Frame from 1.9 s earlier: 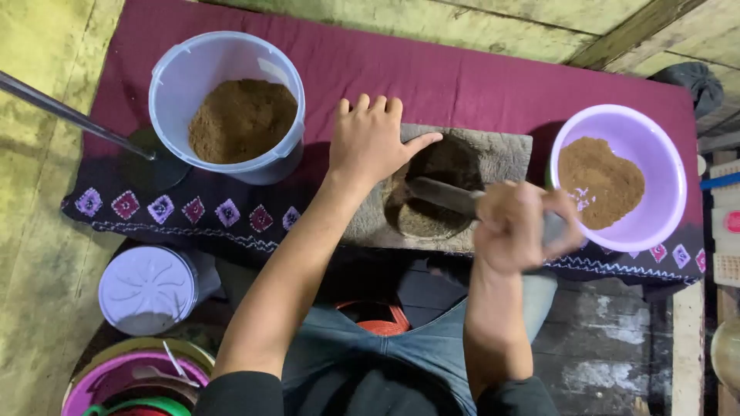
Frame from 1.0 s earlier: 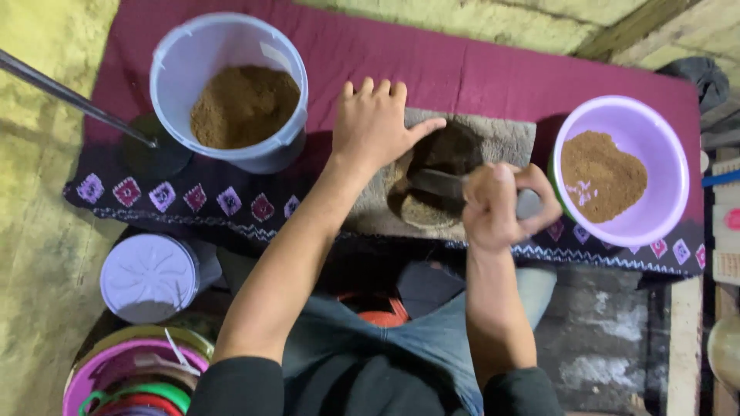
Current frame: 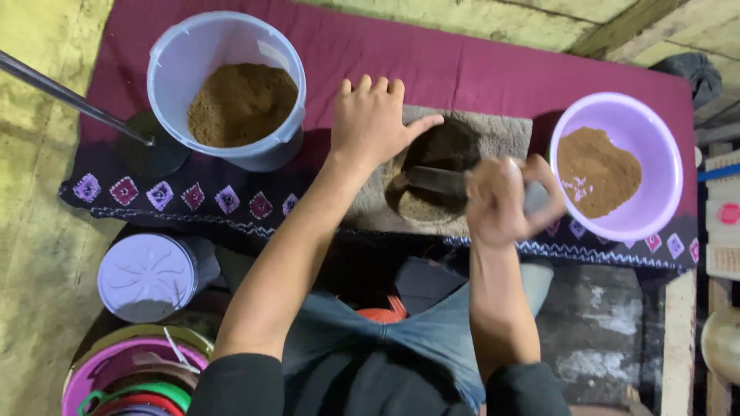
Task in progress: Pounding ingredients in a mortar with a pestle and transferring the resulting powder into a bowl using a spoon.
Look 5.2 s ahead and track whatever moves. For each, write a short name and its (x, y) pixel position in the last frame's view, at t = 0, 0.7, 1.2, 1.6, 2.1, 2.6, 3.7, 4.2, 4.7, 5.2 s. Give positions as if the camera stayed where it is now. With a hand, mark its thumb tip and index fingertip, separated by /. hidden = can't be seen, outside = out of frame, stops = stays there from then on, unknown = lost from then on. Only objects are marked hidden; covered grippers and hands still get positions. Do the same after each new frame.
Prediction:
gray metal pestle: (472, 186) (458, 202) (484, 202) (513, 227) (495, 222) (494, 213) (459, 195) (461, 190) (456, 195) (444, 188)
left hand: (444, 119)/(391, 91) (441, 122)/(390, 91) (442, 121)/(390, 92) (441, 123)/(390, 92) (440, 125)/(389, 94) (438, 125)/(388, 95) (439, 128)/(384, 102) (435, 124)/(380, 99) (437, 122)/(383, 94) (431, 118)/(376, 94)
right hand: (507, 166)/(525, 171) (527, 208)/(531, 208) (558, 211)/(567, 229) (558, 240)/(566, 257) (527, 226)/(548, 233) (525, 203)/(529, 225) (476, 173)/(488, 203) (491, 163)/(498, 192) (494, 176)/(505, 200) (484, 169)/(497, 190)

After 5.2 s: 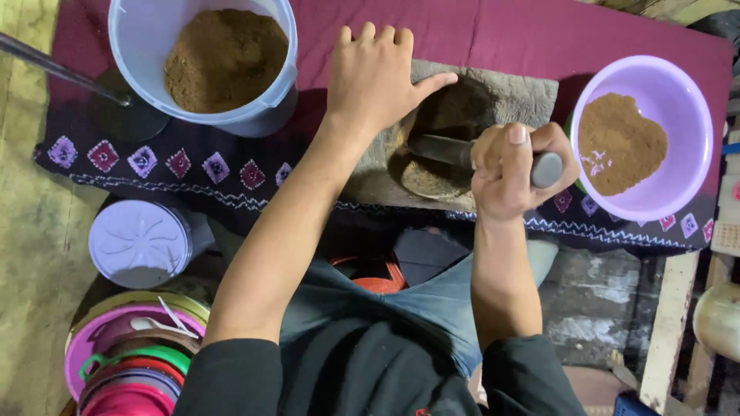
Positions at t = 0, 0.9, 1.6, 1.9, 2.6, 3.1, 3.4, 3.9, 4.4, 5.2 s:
gray metal pestle: (471, 155) (470, 153) (502, 172) (469, 162) (481, 120) (462, 103) (476, 84) (456, 23) (447, 15) (446, 13)
metal spoon: (571, 187) (571, 187) (571, 187) (571, 187) (571, 187) (571, 187) (556, 189) (565, 202) (534, 162) (449, 131)
left hand: (456, 71)/(393, 41) (455, 78)/(394, 47) (454, 74)/(393, 40) (456, 75)/(394, 40) (466, 153)/(465, 103) (482, 123)/(491, 101) (506, 93)/(507, 81) outside/(490, 6) (471, 3)/(473, 9) outside
right hand: (520, 133)/(533, 158) (513, 134)/(519, 161) (552, 173)/(563, 201) (510, 141)/(519, 172) (538, 104)/(530, 47) (556, 186)/(570, 172) (515, 220)/(526, 211) (560, 228)/(566, 220) (549, 155)/(573, 142) (478, 138)/(461, 119)

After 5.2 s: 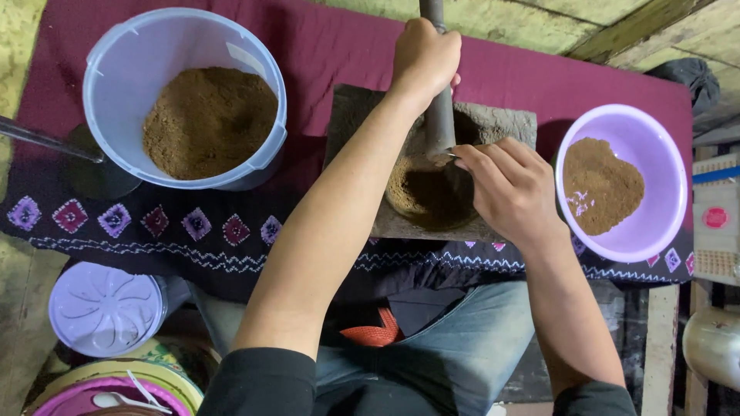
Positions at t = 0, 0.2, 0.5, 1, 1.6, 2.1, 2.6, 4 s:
gray metal pestle: (435, 58) (435, 59) (433, 59) (435, 56) (436, 51) (438, 50) (439, 48) (310, 50)
metal spoon: (451, 154) (448, 153) (438, 164) (448, 161) (441, 162) (458, 153) (449, 159) hidden
left hand: (445, 46)/(447, 47) (445, 44)/(444, 43) (443, 40)/(445, 31) (445, 45)/(450, 46) (449, 44)/(453, 51) (454, 39)/(457, 44) (456, 35)/(457, 37) (311, 60)/(299, 41)
right hand: (474, 162)/(459, 145) (467, 150)/(462, 148) (463, 161)/(453, 154) (467, 161)/(460, 157) (455, 158)/(457, 159) (468, 149)/(473, 154) (458, 152)/(467, 166) (445, 156)/(463, 168)

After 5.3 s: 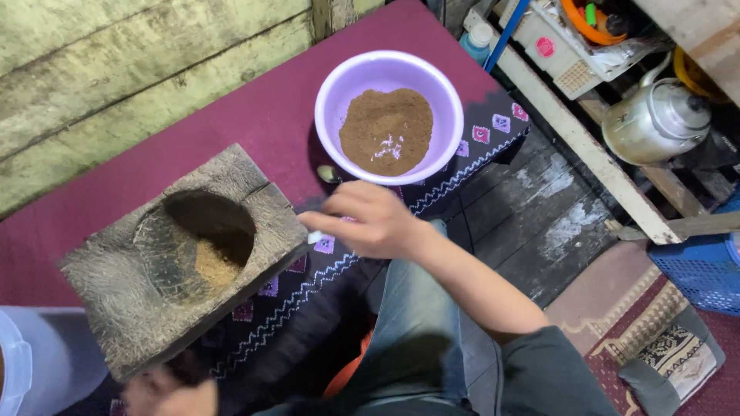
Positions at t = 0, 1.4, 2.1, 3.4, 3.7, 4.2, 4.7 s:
metal spoon: (336, 181) (462, 206) (453, 209) (175, 243) (196, 241) (200, 237) (185, 200)
metal spoon: (326, 238) (365, 192) (372, 230) (64, 257) (49, 253) (38, 259) (91, 272)
left hand: (190, 363)/(151, 346) (356, 193)/(353, 196) (367, 213)/(366, 211) (102, 222)/(132, 225) (103, 226)/(118, 224) (101, 228)/(106, 221) (172, 239)/(163, 248)
right hand: (324, 216)/(303, 214) (454, 200)/(448, 196) (453, 201)/(443, 197) (167, 230)/(165, 227) (196, 236)/(191, 230) (201, 225)/(183, 223) (173, 191)/(162, 189)

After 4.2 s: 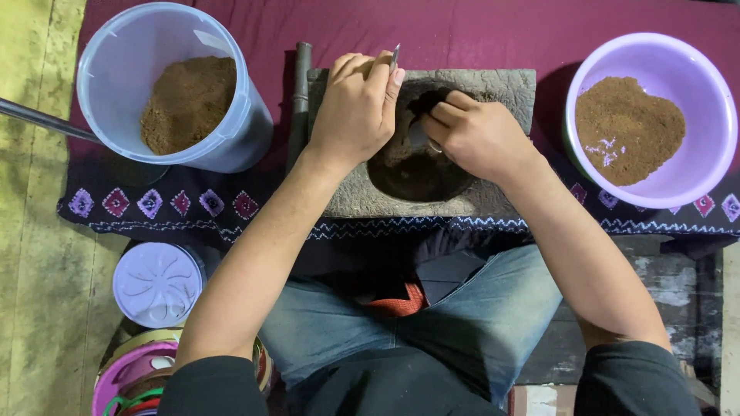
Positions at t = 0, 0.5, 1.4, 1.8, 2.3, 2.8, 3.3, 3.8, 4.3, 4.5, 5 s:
metal spoon: (427, 140) (466, 105) (444, 129) (444, 142) (461, 122) (443, 139) (462, 108) (440, 145) (457, 127) (464, 123) (446, 139)
metal spoon: (392, 75) (412, 126) (401, 96) (404, 93) (420, 120) (415, 103) (428, 125) (419, 112) (419, 124) (420, 122) (412, 143)
left hand: (399, 70)/(397, 62) (424, 129)/(408, 128) (403, 85)/(404, 89) (407, 86)/(407, 92) (394, 114)/(411, 114) (416, 94)/(409, 98) (415, 124)/(416, 128) (418, 104)/(420, 103) (401, 127)/(416, 120) (404, 112)/(418, 111) (412, 146)/(411, 142)
right hand: (438, 131)/(426, 115) (464, 86)/(464, 78) (455, 113)/(445, 113) (446, 136)/(438, 120) (461, 109)/(456, 107) (450, 135)/(449, 133) (469, 104)/(460, 97) (450, 138)/(459, 143) (457, 118)/(456, 113) (460, 115)/(462, 101) (449, 132)/(456, 132)

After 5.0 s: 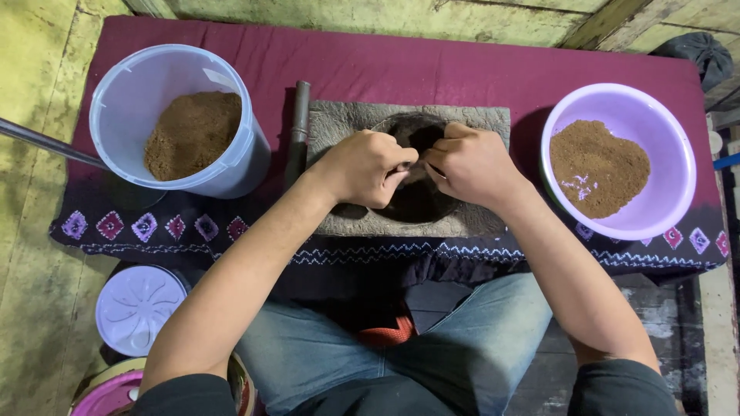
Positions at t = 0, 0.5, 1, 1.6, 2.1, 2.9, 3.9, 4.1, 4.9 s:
metal spoon: (429, 166) (427, 180) (442, 161) (457, 148) (425, 145) (413, 161) (428, 183) (421, 171) (438, 159)
metal spoon: (398, 170) (399, 152) (397, 167) (380, 137) (375, 125) (373, 119) (395, 172) (398, 156) (399, 166)
left hand: (398, 172)/(397, 169) (401, 142)/(404, 141) (379, 166)/(403, 148) (382, 122)/(380, 135) (379, 104)/(380, 126) (379, 100)/(376, 124) (399, 148)/(394, 152) (399, 137)/(398, 140) (391, 151)/(394, 157)
right hand: (431, 161)/(437, 161) (433, 175)/(444, 176) (438, 147)/(438, 142) (457, 144)/(457, 140) (433, 154)/(420, 141) (418, 161)/(407, 152) (429, 173)/(424, 169) (432, 170)/(421, 165) (440, 146)/(435, 140)

